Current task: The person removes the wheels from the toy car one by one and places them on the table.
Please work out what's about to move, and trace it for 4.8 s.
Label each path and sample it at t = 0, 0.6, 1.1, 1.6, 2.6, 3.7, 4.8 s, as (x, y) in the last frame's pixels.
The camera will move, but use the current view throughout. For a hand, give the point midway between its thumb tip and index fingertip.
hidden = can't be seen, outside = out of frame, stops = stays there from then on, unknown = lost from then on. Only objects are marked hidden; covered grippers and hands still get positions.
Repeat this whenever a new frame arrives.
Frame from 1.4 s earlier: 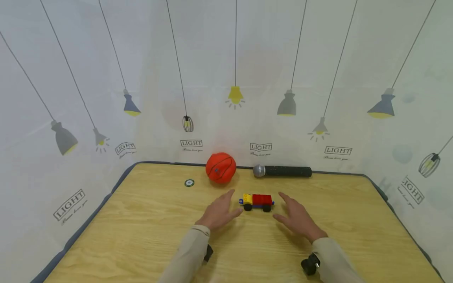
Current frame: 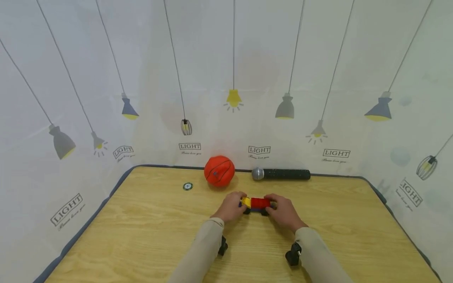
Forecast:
red, yellow and blue toy car: (256, 204) (257, 204) (259, 200) (264, 203) (269, 203) (270, 206) (269, 207)
small black toy wheel: (247, 211) (246, 209) (248, 201) (253, 198) (262, 190) stops
left hand: (247, 198) (247, 196) (251, 187) (255, 184) (261, 184) (267, 191) (266, 191)
right hand: (264, 199) (264, 201) (264, 196) (264, 193) (269, 192) (269, 191) (266, 189)

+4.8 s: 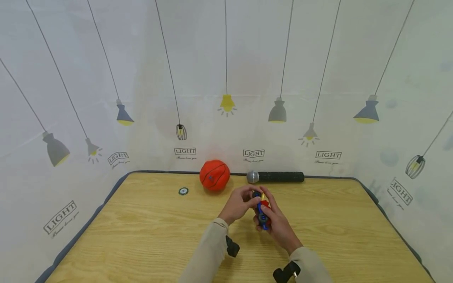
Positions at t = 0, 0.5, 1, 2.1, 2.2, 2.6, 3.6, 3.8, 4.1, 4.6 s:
small black toy wheel: (256, 195) (255, 195) (254, 194) (223, 200) (217, 201) (209, 203) (203, 207) stops
left hand: (261, 193) (260, 193) (260, 191) (224, 196) (219, 196) (209, 200) (200, 202) (201, 198) (214, 195) (252, 209)

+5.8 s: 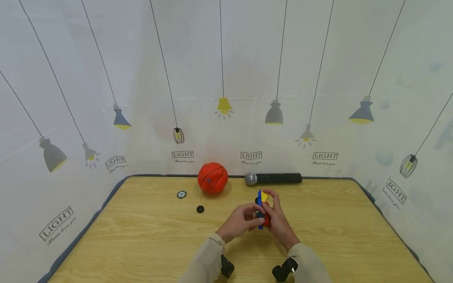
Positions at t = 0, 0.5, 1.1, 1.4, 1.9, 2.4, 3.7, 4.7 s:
red, yellow and blue toy car: (263, 209) (263, 209) (263, 212) (261, 211) (263, 211) (263, 211) (272, 213) (272, 214)
small black toy wheel: (260, 216) (260, 217) (261, 219) (261, 218) (261, 220) (260, 219) (217, 206) (189, 207)
small black toy wheel: (257, 200) (256, 201) (256, 201) (257, 202) (257, 203) (257, 201) (266, 204) (265, 205)
left hand: (263, 213) (263, 213) (264, 216) (264, 215) (266, 217) (266, 218) (218, 200) (190, 202)

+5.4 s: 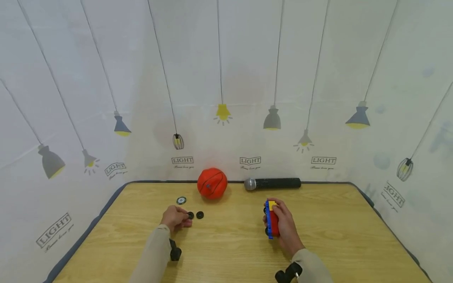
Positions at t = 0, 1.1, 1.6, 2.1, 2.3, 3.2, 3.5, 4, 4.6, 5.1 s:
red, yellow and blue toy car: (272, 219) (271, 219) (267, 222) (262, 223) (261, 223) (259, 219) (260, 221) (258, 213) (260, 211) (264, 215)
small black toy wheel: (267, 231) (266, 230) (261, 235) (258, 236) (257, 236) (258, 230) (261, 232) (260, 211) (258, 201) (257, 202)
small black toy wheel: (265, 210) (264, 210) (257, 213) (252, 215) (251, 215) (250, 209) (249, 211) (244, 211) (250, 219) (257, 226)
left hand: (191, 211) (195, 205) (234, 211) (250, 206) (250, 206) (247, 203) (249, 204) (244, 207) (249, 214) (251, 201)
right hand: (269, 199) (270, 198) (265, 198) (261, 201) (260, 201) (257, 202) (257, 202) (263, 198) (264, 195) (264, 193)

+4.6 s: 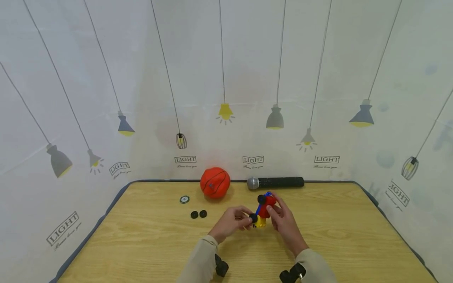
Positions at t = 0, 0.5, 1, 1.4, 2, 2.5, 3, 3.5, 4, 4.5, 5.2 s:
red, yellow and blue toy car: (263, 210) (267, 214) (265, 217) (264, 220) (262, 221) (260, 221) (267, 218) stops
small black toy wheel: (261, 200) (260, 201) (258, 203) (257, 206) (255, 206) (253, 207) (246, 201) (231, 205) (220, 211) (216, 214) (214, 215)
small black toy wheel: (253, 218) (260, 225) (262, 227) (263, 229) (262, 231) (260, 232) (265, 228) stops
left hand: (252, 213) (254, 200) (258, 198) (262, 201) (261, 202) (260, 202) (249, 195) (231, 201) (220, 207) (214, 212) (210, 211)

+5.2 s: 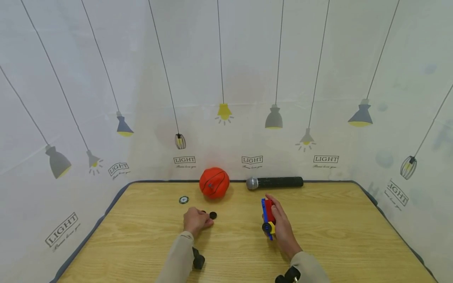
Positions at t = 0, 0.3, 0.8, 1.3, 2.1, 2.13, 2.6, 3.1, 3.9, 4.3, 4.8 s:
small black toy wheel: (266, 228) (265, 227) (266, 226) (264, 224) (265, 224) (265, 224) (264, 225) (262, 226) (251, 223) (236, 208) (227, 214)
left hand: (210, 212) (211, 208) (232, 209) (256, 215) (267, 218) (267, 218) (268, 219) (266, 221) (257, 217) (236, 202) (226, 209)

